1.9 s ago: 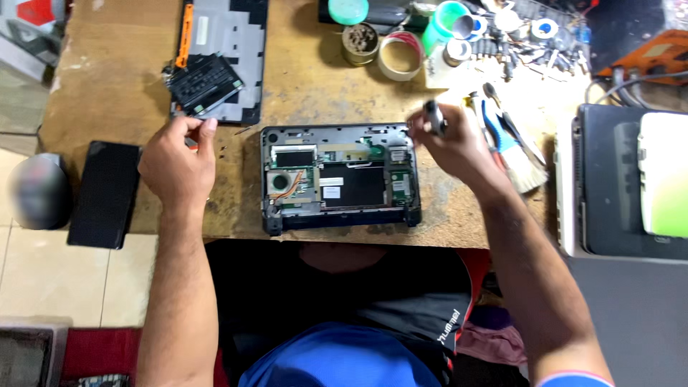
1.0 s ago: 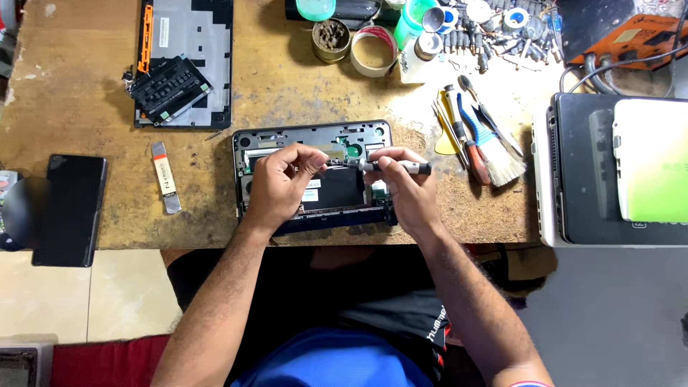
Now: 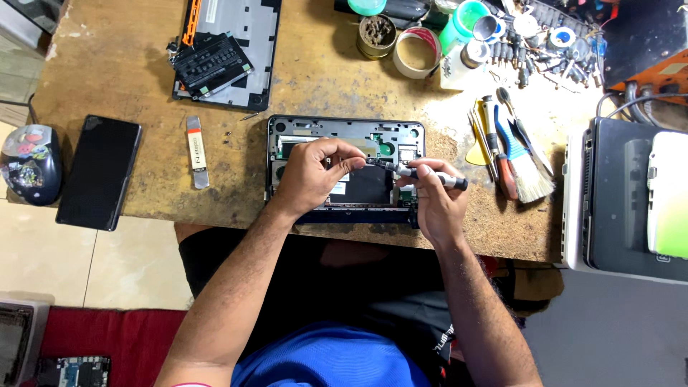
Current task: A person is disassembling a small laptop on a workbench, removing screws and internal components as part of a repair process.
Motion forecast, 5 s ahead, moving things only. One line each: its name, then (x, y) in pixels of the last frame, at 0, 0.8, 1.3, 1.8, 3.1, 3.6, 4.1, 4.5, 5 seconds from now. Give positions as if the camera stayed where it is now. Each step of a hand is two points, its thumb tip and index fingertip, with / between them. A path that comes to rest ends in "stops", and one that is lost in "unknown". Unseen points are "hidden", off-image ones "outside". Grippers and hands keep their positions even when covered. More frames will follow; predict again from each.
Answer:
black and silver precision screwdriver: (415, 173) (417, 174) (426, 163) (425, 161) (413, 167) (416, 169) (415, 173) (407, 171) (357, 102)
left hand: (366, 159)/(363, 158) (369, 157)/(366, 153) (367, 155)/(365, 160) (206, 125)/(204, 123) (352, 159)/(361, 155) (348, 162)/(358, 158) (349, 164)/(357, 161) (351, 168)/(354, 161) (239, 136)/(258, 123)
right hand: (420, 168)/(413, 165) (418, 173)/(416, 169) (443, 160)/(435, 158) (435, 157)/(431, 155) (426, 160)/(435, 161) (425, 162)/(434, 165) (421, 164)/(432, 167) (408, 171)/(421, 168) (348, 103)/(385, 57)

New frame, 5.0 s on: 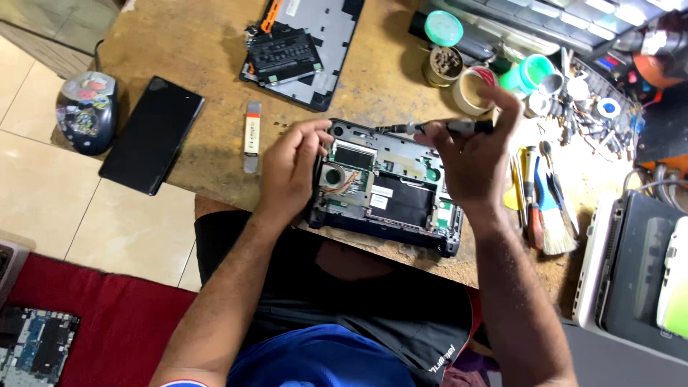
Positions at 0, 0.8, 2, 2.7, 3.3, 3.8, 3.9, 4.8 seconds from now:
black and silver precision screwdriver: (435, 128) (412, 119) (396, 121) (396, 121) (397, 117) (388, 91) (385, 93) (350, 100)
left hand: (311, 133)/(329, 124) (313, 152)/(331, 132) (314, 146)/(327, 129) (303, 142)/(318, 127) (324, 136)/(330, 125) (334, 119)/(335, 115) (313, 111)/(305, 110) (281, 104)/(288, 89)
right hand: (427, 126)/(474, 93) (400, 127)/(411, 105) (381, 118)/(391, 104) (396, 111)/(397, 112) (404, 122)/(392, 116) (381, 91)/(388, 83) (378, 91)/(381, 87) (335, 86)/(373, 89)

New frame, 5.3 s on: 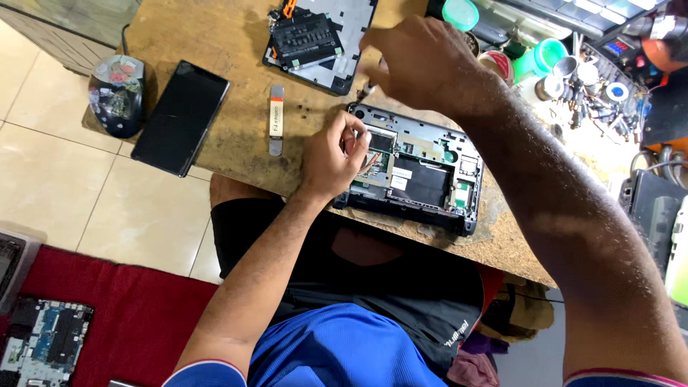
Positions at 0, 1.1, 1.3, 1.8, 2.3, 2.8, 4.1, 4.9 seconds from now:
black and silver precision screwdriver: (374, 80) (375, 75) (380, 73) (458, 90) (532, 134) (515, 134) (511, 123) (525, 121)
left hand: (367, 134)/(363, 131) (340, 116)/(345, 114) (339, 113)/(344, 101) (370, 115)/(367, 110) (301, 97)/(298, 100) (303, 101)/(303, 94) (413, 129)/(404, 127) (409, 128)/(406, 127)
right hand: (361, 69)/(364, 47) (365, 96)/(367, 68) (368, 93)/(368, 70) (446, 88)/(456, 78) (526, 125)/(531, 131) (512, 133)/(512, 133) (530, 127)/(495, 113) (503, 137)/(514, 117)

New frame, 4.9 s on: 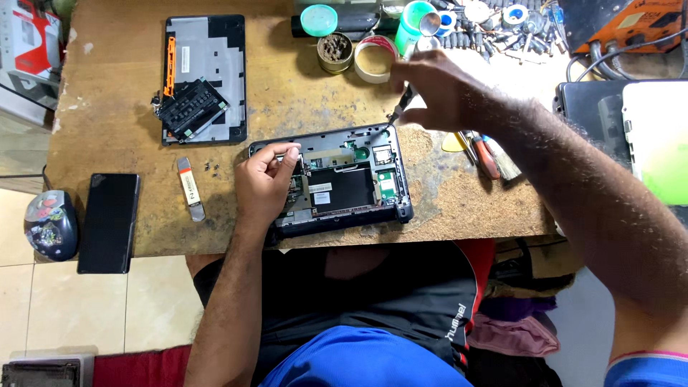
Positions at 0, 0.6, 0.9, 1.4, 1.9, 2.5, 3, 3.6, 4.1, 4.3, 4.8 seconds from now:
black and silver precision screwdriver: (407, 95) (408, 98) (412, 99) (418, 112) (414, 138) (390, 152) (388, 147) (390, 145) stops
left hand: (294, 151)/(299, 149) (295, 152)/(299, 150) (301, 152)/(303, 148) (367, 152)/(363, 150) (228, 160)/(227, 153) (208, 166)/(204, 158) (263, 158)/(269, 147) (359, 174)/(361, 167) (356, 172)/(359, 168) (354, 171)/(360, 170) (362, 183)/(363, 163)
right hand: (397, 117)/(395, 96) (414, 96)/(395, 99) (405, 105)/(404, 103) (416, 116)/(420, 104) (404, 144)/(408, 140) (386, 153)/(403, 151) (385, 142)/(381, 143) (393, 153)/(381, 143) (388, 164)/(384, 135) (397, 156)/(377, 139) (394, 148)/(392, 142)

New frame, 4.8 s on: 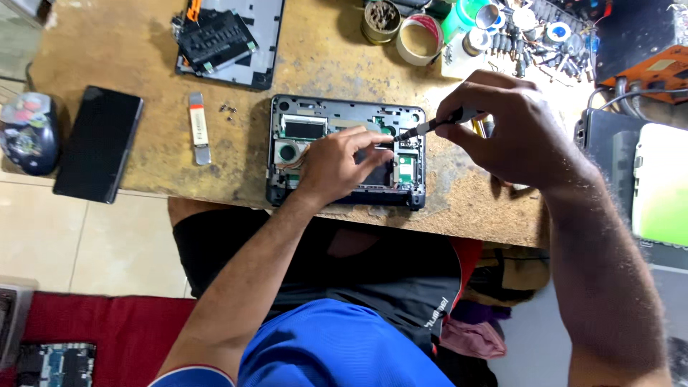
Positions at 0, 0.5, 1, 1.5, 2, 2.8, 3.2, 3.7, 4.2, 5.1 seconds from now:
black and silver precision screwdriver: (439, 123) (466, 107) (436, 139) (441, 148) (449, 158) (500, 163) (472, 169) (412, 170) (407, 153) (398, 159)
small wireless card with white label: (407, 139) (407, 139) (407, 139) (410, 141) (418, 148) (205, 83) (214, 94) stops
flat metal pry tool with cream and red label: (199, 128) (199, 128) (199, 128) (199, 128) (199, 128) (199, 128) (215, 128) stops
left hand: (390, 158)/(389, 139) (377, 138)/(376, 148) (232, 109)/(227, 104) (248, 105)/(236, 88) (413, 147)/(406, 152) (201, 81)/(205, 96) (208, 86)/(197, 93) (369, 163)/(374, 151) (358, 147)/(361, 137) (348, 143)/(353, 134)
right hand: (438, 128)/(439, 121) (468, 121)/(449, 119) (395, 148)/(427, 146) (413, 161)/(422, 144) (421, 159)/(420, 144) (500, 139)/(486, 143) (511, 153)/(483, 158) (431, 166)/(415, 164) (415, 155)/(411, 143) (398, 157)/(398, 153)

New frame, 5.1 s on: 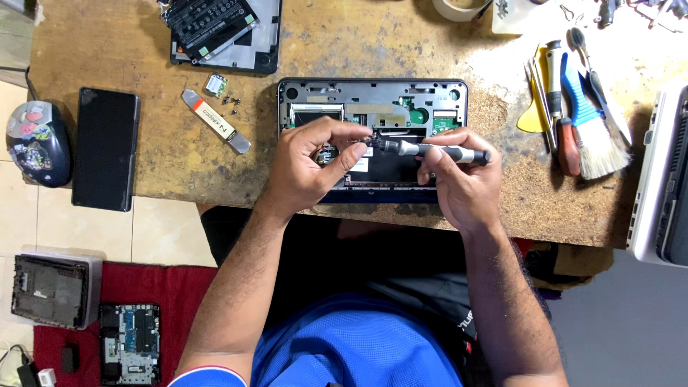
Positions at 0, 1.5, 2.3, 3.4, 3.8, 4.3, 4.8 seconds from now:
black and silver precision screwdriver: (430, 152) (427, 162) (436, 167) (443, 162) (435, 161) (435, 159) (441, 161)
left hand: (364, 145)/(370, 132) (375, 140)/(381, 132) (382, 144)/(378, 141) (329, 111)/(332, 113) (327, 113)/(337, 125) (331, 110)/(339, 126) (381, 145)/(379, 142)
right hand: (430, 150)/(430, 143) (418, 160)/(421, 149) (419, 163)/(427, 155) (433, 160)/(434, 152) (430, 160)/(432, 150) (438, 160)/(438, 152) (438, 162)/(441, 154)

